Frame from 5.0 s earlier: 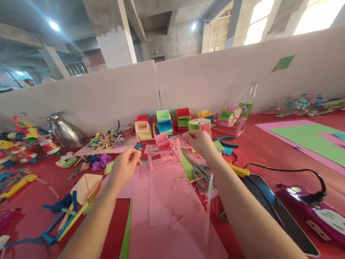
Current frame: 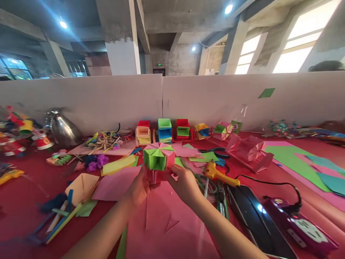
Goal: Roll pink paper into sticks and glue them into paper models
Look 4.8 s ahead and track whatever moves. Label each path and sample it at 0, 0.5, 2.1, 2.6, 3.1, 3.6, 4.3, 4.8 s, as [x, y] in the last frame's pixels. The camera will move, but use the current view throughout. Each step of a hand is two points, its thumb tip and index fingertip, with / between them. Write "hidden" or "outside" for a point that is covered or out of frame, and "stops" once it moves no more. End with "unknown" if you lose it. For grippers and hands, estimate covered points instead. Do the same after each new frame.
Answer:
pink and green origami wheel: [158, 156] [191, 143] [169, 171] [161, 158] [164, 162] [167, 172] [168, 167] [169, 170]
pink origami wheel: [158, 174] [160, 150] [191, 136] [211, 150] [208, 153] stops
pink paper sheet: [114, 185] [114, 185] [114, 185] [114, 185] [114, 185] [114, 185] [115, 176] [126, 175]
left hand: [146, 164]/[155, 165] [153, 156]/[154, 154] [181, 132]/[182, 134] [210, 136]/[205, 138] [155, 157]/[156, 156] [153, 169]/[153, 161] [129, 184]/[136, 183] [114, 190]/[123, 186]
right hand: [169, 173]/[167, 176] [194, 156]/[189, 158] [172, 171]/[173, 172] [174, 174]/[172, 172] [177, 167]/[176, 166] [173, 166]/[175, 159] [170, 179]/[163, 171] [163, 187]/[160, 188]

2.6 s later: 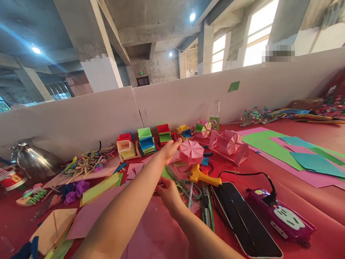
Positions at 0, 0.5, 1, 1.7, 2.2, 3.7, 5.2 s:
pink and green origami wheel: [138, 172] [141, 176] [146, 186] [148, 179] [150, 183] [147, 171] [158, 166]
pink paper sheet: [91, 214] [91, 214] [91, 214] [86, 206] [103, 200] [142, 253] [144, 218]
left hand: [183, 138]/[181, 140] [129, 174]/[133, 171] [126, 187]/[131, 177] [105, 210]/[114, 206] [91, 220]/[103, 212] outside [134, 226]/[137, 230]
right hand: [152, 186]/[151, 184] [154, 179]/[155, 178] [148, 180]/[154, 169] [149, 193]/[142, 186] [142, 204]/[139, 206] [156, 178]/[158, 185] [157, 213]/[155, 217]

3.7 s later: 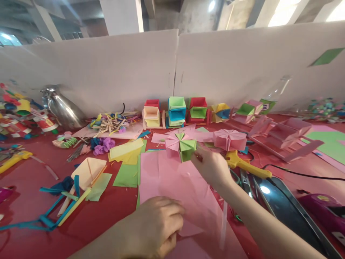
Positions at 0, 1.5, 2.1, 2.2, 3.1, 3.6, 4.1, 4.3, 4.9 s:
pink and green origami wheel: [181, 146] [192, 145] stops
pink paper sheet: [186, 224] [182, 191] [179, 177] [177, 177] [180, 185] [178, 183] [179, 185] [179, 189] [179, 196]
left hand: [175, 233]/[180, 235] [169, 195]/[172, 199] [163, 184]/[165, 194] [160, 185]/[159, 200] [169, 196]/[167, 201] [167, 199]/[172, 196] [170, 200]/[169, 205] [170, 211]/[167, 212] [162, 197]/[165, 197]
right hand: [195, 156]/[196, 163] [193, 190]/[189, 193] [192, 189]/[193, 196] [196, 184]/[193, 190] [193, 193]/[192, 198] [194, 191]/[187, 192] [191, 203]/[192, 202] [193, 209]/[196, 208] [197, 195]/[199, 199]

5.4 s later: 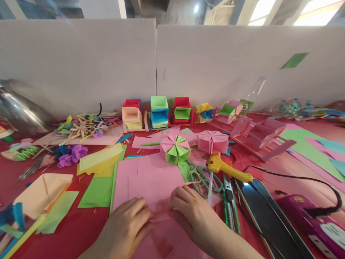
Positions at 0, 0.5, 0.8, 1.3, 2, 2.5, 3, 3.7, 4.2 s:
pink paper sheet: [160, 210] [159, 211] [159, 213] [159, 211] [158, 213] [159, 217] stops
left hand: [149, 220]/[151, 221] [146, 221]/[148, 223] [145, 221]/[147, 226] [145, 220]/[144, 230] [146, 228]/[150, 235] [148, 227]/[149, 238] [140, 226]/[142, 232] [131, 236]/[132, 245] [133, 232]/[139, 237]
right hand: [171, 211]/[172, 214] [169, 217]/[169, 217] [169, 214]/[172, 220] [173, 211]/[177, 220] [169, 219]/[170, 227] [167, 221]/[170, 228] [169, 218]/[177, 222] [180, 213]/[176, 221] [174, 226]/[169, 232]

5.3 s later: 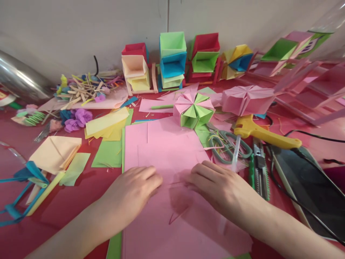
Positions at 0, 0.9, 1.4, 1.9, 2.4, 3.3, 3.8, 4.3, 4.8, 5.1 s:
pink paper sheet: [172, 175] [173, 174] [172, 172] [171, 170] [174, 173] [173, 169] stops
left hand: [154, 185]/[153, 193] [148, 182]/[152, 191] [143, 183]/[150, 190] [150, 180]/[153, 186] [150, 180]/[155, 186] [152, 181]/[158, 184] [147, 177]/[157, 180] [152, 173]/[156, 179] [154, 172]/[158, 175] [155, 169]/[155, 174]
right hand: [191, 183]/[189, 186] [194, 180]/[190, 185] [193, 171]/[191, 178] [192, 173]/[193, 182] [194, 175]/[195, 182] [190, 178]/[192, 184] [192, 171]/[194, 177] [194, 172]/[190, 176] [193, 167]/[187, 171] [197, 166]/[189, 172]

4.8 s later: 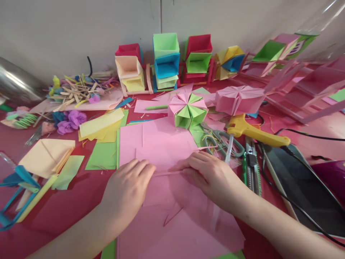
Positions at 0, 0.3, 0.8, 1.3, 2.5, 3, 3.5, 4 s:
pink paper sheet: [167, 168] [167, 168] [165, 165] [164, 163] [167, 162] [167, 161] stops
left hand: [149, 173]/[153, 176] [150, 170]/[150, 175] [143, 177]/[149, 176] [146, 168]/[145, 174] [141, 168]/[147, 173] [149, 168]/[149, 174] [150, 169]/[154, 173] [151, 167]/[154, 174]
right hand: [187, 167]/[182, 171] [191, 166]/[184, 172] [190, 168]/[182, 174] [190, 164]/[186, 169] [189, 168]/[185, 172] [191, 170]/[188, 177] [193, 167]/[187, 174] [187, 165]/[187, 169]

